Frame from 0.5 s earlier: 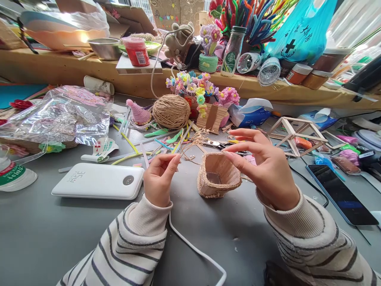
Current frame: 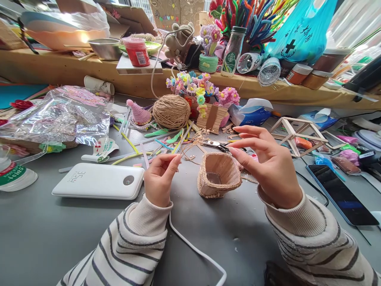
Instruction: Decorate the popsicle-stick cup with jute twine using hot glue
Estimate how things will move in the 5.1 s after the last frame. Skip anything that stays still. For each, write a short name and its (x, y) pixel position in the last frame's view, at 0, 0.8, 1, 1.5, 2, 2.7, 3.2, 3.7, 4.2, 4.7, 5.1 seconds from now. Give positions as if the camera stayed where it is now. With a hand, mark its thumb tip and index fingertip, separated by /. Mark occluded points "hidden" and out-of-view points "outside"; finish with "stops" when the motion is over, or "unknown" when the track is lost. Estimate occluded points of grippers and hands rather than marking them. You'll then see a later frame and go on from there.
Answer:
popsicle-stick cup with jute trim: (218, 175) (218, 175) (218, 175) (218, 175) (218, 175) (209, 172) (201, 170) (200, 169) (200, 168) (201, 168) (206, 171)
small dried flower sprig: (191, 144) (186, 136) (180, 133) (171, 138) (174, 151) stops
left hand: (179, 158)/(178, 157) (177, 156)/(174, 156) (174, 154)/(168, 155) (171, 150)/(161, 153) (209, 188)/(199, 149) (212, 180)/(203, 158) (209, 174)/(201, 158) (208, 172)/(198, 156) (208, 172)/(197, 155) (207, 171)/(197, 153) (201, 169)/(200, 160)
right hand: (232, 151)/(230, 148) (238, 146)/(239, 145) (243, 144)/(243, 143) (247, 142)/(247, 142) (244, 145)/(243, 144) (226, 160)/(224, 159) (213, 170)/(208, 166) (211, 171)/(208, 167) (210, 170)/(206, 168) (216, 168)/(211, 165) (224, 165)/(215, 160)

